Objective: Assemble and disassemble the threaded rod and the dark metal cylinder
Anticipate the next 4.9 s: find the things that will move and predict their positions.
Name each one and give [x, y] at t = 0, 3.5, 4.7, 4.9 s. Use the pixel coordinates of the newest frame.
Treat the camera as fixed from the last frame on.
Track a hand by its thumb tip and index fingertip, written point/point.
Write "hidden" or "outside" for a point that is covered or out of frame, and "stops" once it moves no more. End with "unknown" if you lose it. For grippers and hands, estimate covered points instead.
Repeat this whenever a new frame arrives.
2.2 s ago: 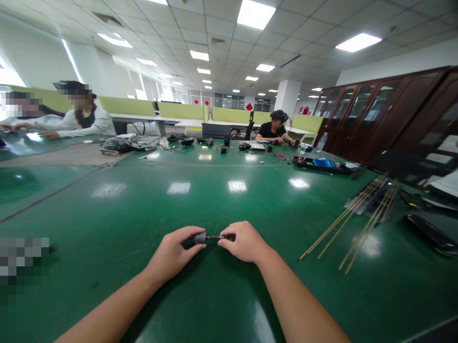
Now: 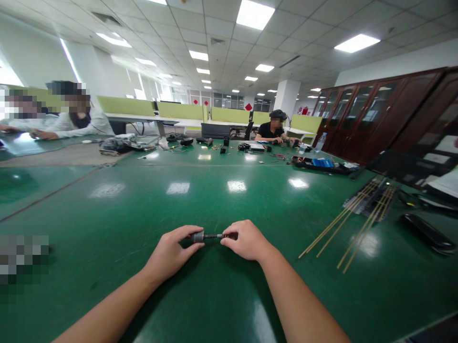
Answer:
dark metal cylinder: [197, 237] hidden [151, 246] [206, 231]
threaded rod: [220, 236] hidden [153, 236] [220, 225]
right hand: [223, 241]/[222, 239] [217, 256]/[212, 250] [220, 247]/[216, 238] [225, 242]/[225, 222]

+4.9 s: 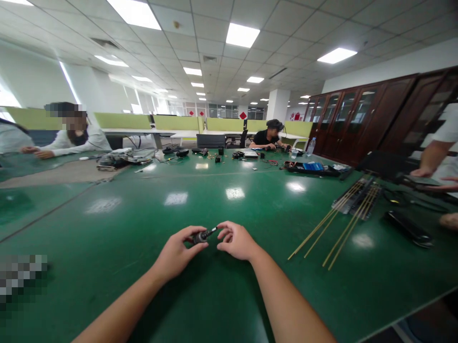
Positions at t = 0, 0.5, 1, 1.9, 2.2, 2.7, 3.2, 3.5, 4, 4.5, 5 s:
threaded rod: [211, 232] [215, 240] [214, 238] [214, 237] stops
right hand: [217, 248]/[217, 228] [211, 250]/[210, 239] [210, 246]/[208, 238] [210, 241]/[208, 238] [209, 240]/[208, 238] [210, 240]/[208, 238] [210, 239]/[209, 237] [211, 238]/[210, 237] stops

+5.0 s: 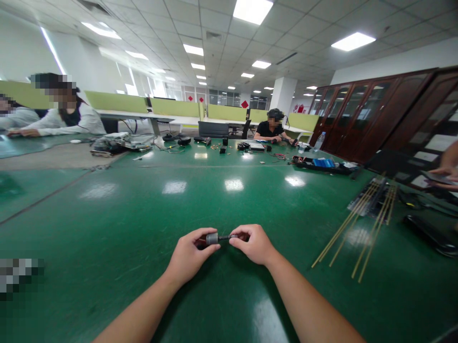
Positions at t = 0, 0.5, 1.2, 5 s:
dark metal cylinder: [211, 238] [211, 238] [209, 238] [151, 257]
threaded rod: [231, 237] [231, 236] [231, 234] [138, 250]
left hand: [218, 244]/[217, 231] [218, 244]/[217, 232] [216, 243]/[214, 231] [166, 264]/[161, 245]

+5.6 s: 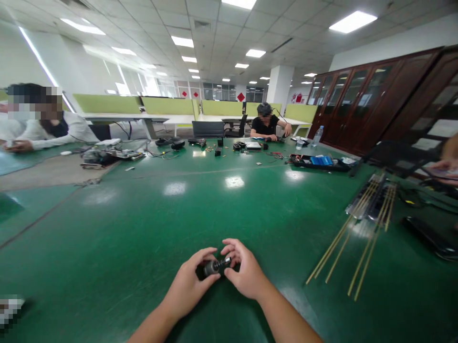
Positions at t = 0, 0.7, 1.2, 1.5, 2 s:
dark metal cylinder: [210, 269] [207, 260] stops
left hand: [216, 274]/[218, 253] [212, 263]/[213, 252] stops
right hand: [228, 273]/[225, 244] [219, 266]/[216, 254] [218, 261]/[217, 258] stops

